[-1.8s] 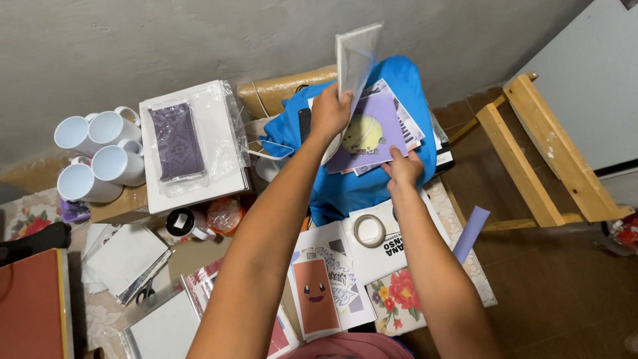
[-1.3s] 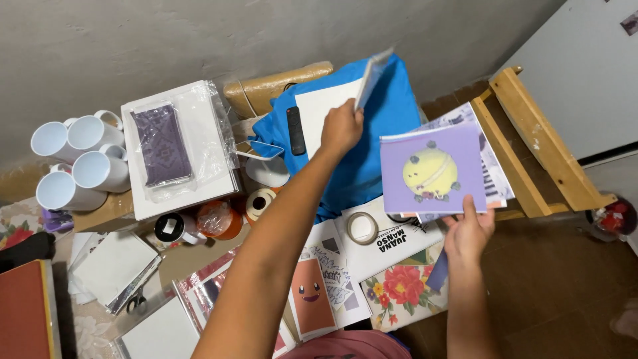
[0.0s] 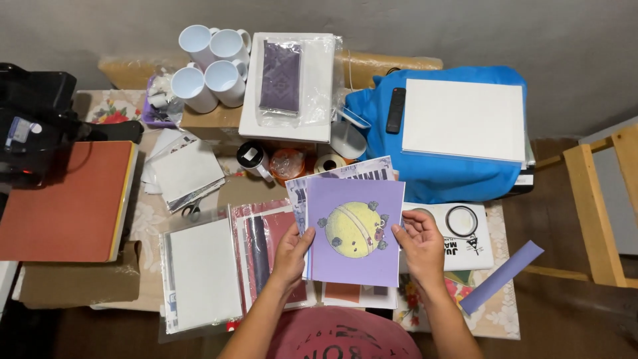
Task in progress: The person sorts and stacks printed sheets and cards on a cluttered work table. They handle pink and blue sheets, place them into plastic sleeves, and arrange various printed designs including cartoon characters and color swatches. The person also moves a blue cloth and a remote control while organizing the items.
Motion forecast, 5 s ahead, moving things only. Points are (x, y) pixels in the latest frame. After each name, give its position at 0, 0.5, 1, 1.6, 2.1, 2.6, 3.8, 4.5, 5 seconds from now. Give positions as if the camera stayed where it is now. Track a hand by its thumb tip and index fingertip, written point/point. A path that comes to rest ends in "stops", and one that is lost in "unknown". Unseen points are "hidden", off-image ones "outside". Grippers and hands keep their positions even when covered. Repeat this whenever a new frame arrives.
plastic-wrapped pack of white paper: (464, 120) (464, 120) (464, 120) (464, 120) (464, 120) (464, 120) (472, 115) (477, 121) (482, 144)
stack of prints with purple cartoon sheet: (354, 229) (348, 255) (314, 262) (253, 242) (284, 251) (280, 241) stops
salmon-pink card with small red motif: hidden hidden hidden (345, 233) (301, 247) stops
left hand: (309, 227)/(314, 219) (326, 257)/(325, 240) (294, 263)/(291, 252) (235, 250)/(225, 242) (261, 249)/(253, 240) (263, 242)/(249, 229) (442, 166)/(439, 149) (430, 177)/(440, 159) (458, 171)/(473, 158)
right hand: (394, 225)/(404, 211) (382, 243)/(384, 225) (358, 234)/(349, 230) (373, 229)/(379, 219) (323, 249)/(332, 228) (434, 206)/(445, 197) (512, 162)/(525, 165) (542, 151)/(546, 151) (546, 179)/(550, 181)

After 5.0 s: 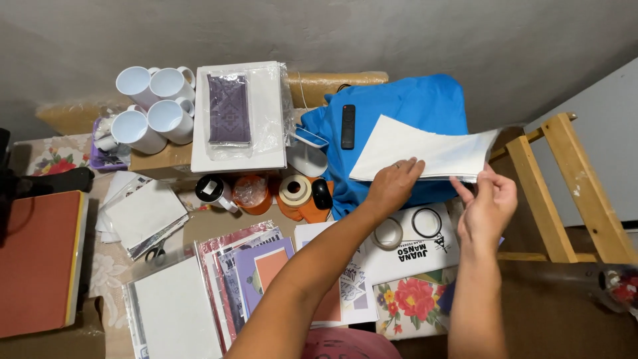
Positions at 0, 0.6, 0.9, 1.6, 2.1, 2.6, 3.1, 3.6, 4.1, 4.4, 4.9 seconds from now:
plastic-wrapped pack of white paper: (424, 152) (360, 181) (314, 150) (237, 113) stops
black remote control: (348, 127) (348, 127) (348, 127) (348, 127) (348, 127) (348, 127) (346, 121) (321, 193) (293, 160) (292, 159) hidden
blue cloth: (394, 120) (394, 120) (394, 120) (394, 120) (394, 120) (394, 120) (394, 120) (394, 120) (386, 142) (380, 135) (354, 117)
left hand: (411, 177)/(422, 162) (428, 242)/(389, 216) (283, 201)/(269, 172) (215, 173)/(197, 166) (225, 185)/(201, 176) (352, 154)/(336, 146) (349, 141)/(335, 136) (317, 216)/(313, 215) (290, 169)/(293, 180) (284, 171)/(285, 181) (353, 150)/(333, 140)
right hand: (485, 176)/(489, 177) (418, 212)/(373, 181) (348, 157)/(326, 148) (269, 94)/(282, 85) (316, 121)/(328, 107) (356, 182)/(362, 161) (408, 176)/(418, 163) (442, 170)/(471, 165) (455, 181)/(463, 186) (455, 161)/(455, 165) (337, 182)/(336, 178)

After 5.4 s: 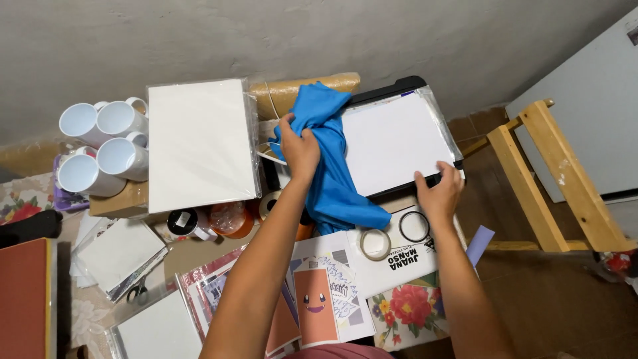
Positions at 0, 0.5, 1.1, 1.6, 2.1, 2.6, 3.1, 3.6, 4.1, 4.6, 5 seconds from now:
blue cloth: (327, 160) (316, 182) (343, 228) stops
white sheet with color swatches: (394, 144) (379, 145) (354, 152) (356, 157) (343, 161) (338, 162) (327, 175) (318, 167) (318, 176) (320, 176) (327, 174)
white sheet with color swatches: hidden hidden (405, 137) (405, 137) (399, 140) (366, 150) (350, 155) (345, 164) hidden hidden hidden
left hand: (305, 134)/(293, 115) (279, 161)/(273, 146) (357, 164)/(351, 153) (356, 168)/(343, 164) (352, 167)/(354, 166) (330, 176)/(325, 168) (332, 177)/(331, 184) (325, 173)/(320, 176) (296, 187)/(274, 171) (298, 186)/(302, 169) (321, 187)/(311, 165)
right hand: (417, 175)/(438, 164) (432, 162)/(446, 158) (356, 197)/(354, 193) (423, 165)/(447, 156) (430, 159)/(439, 153) (381, 187)/(380, 182) (365, 191)/(365, 187) (355, 203)/(355, 201) (411, 172)/(442, 160) (404, 171)/(431, 160) (405, 172)/(438, 152)

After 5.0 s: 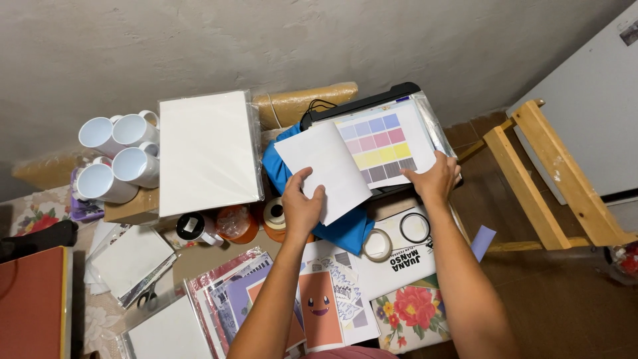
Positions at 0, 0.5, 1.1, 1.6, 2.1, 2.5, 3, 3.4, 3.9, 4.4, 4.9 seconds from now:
white sheet with color swatches: (323, 172) (321, 166) (308, 174) (315, 172) (310, 173) (310, 174) (312, 173) stops
white sheet with color swatch grid: (382, 147) (332, 161) hidden hidden hidden hidden hidden hidden hidden hidden hidden
Sailor Moon print sheet with logos: hidden (382, 149) (376, 150) (371, 145) (321, 168) stops
light blue paper package in plastic: (431, 125) (431, 125) (431, 125) (431, 125) (431, 125) (431, 125) (387, 144) (386, 144) (384, 144) stops
left hand: (320, 188)/(310, 168) (325, 169)/(319, 170) (292, 181)/(282, 171) (302, 182)/(292, 157) (311, 174)/(291, 171) (308, 177)/(291, 171) (309, 178)/(293, 171) (307, 179)/(291, 173) (313, 176)/(295, 171) (317, 172)/(294, 169) (316, 172)/(294, 169)
right hand: (403, 173)/(435, 153) (338, 206)/(326, 198) (411, 177)/(440, 171) (386, 171)/(386, 171) (357, 198)/(364, 179) (414, 165)/(441, 152) (391, 153)/(391, 151) (418, 164)/(439, 150) (410, 158)/(429, 150) (413, 150)/(427, 153) (415, 159)/(429, 153)

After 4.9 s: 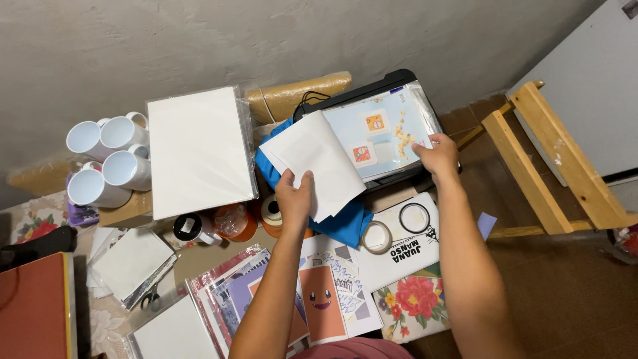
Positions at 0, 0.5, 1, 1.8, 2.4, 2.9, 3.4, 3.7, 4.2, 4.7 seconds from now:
white sheet with color swatches: (312, 165) (313, 165) (314, 164) (313, 163) (327, 155) (327, 155) (311, 131) (313, 79) (348, 135) (366, 137)
Sailor Moon print sheet with logos: (321, 161) (322, 161) (323, 161) (322, 159) (339, 150) (378, 131) (468, 115) (517, 161) (496, 228) (478, 283)
left hand: (313, 166)/(291, 164) (315, 168)/(293, 165) (314, 169)/(297, 164) (311, 167)/(299, 159) (324, 156)/(326, 156) (324, 170)/(323, 153) (277, 124)/(283, 108) (328, 94)/(328, 87) (416, 133)/(410, 123) (367, 188)/(347, 173)
right hand: (415, 147)/(428, 141) (415, 157)/(438, 164) (416, 150)/(421, 150) (414, 136)/(424, 133) (361, 198)/(368, 157) (404, 155)/(405, 154) (511, 148)/(508, 152) (566, 211)/(561, 208) unknown

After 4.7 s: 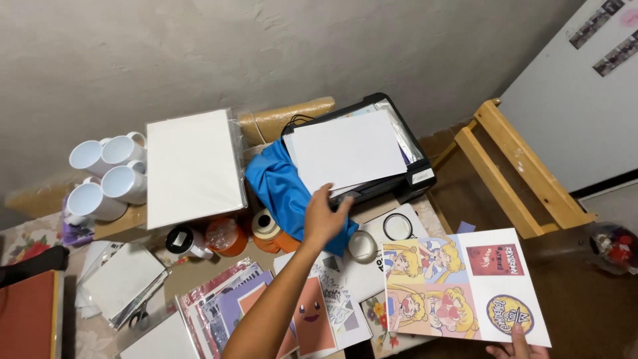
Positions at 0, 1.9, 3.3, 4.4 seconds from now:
Sailor Moon print sheet with logos: (461, 289) (453, 315) (249, 327) (277, 313)
binder of plastic sleeves with sheets: (189, 327) (189, 327) (193, 354) (196, 357)
left hand: (349, 198)/(331, 185) (386, 180)/(387, 168) outside outside
right hand: (516, 325)/(514, 320) (515, 352)/(507, 348) (257, 343)/(285, 302) (304, 306)/(305, 302)

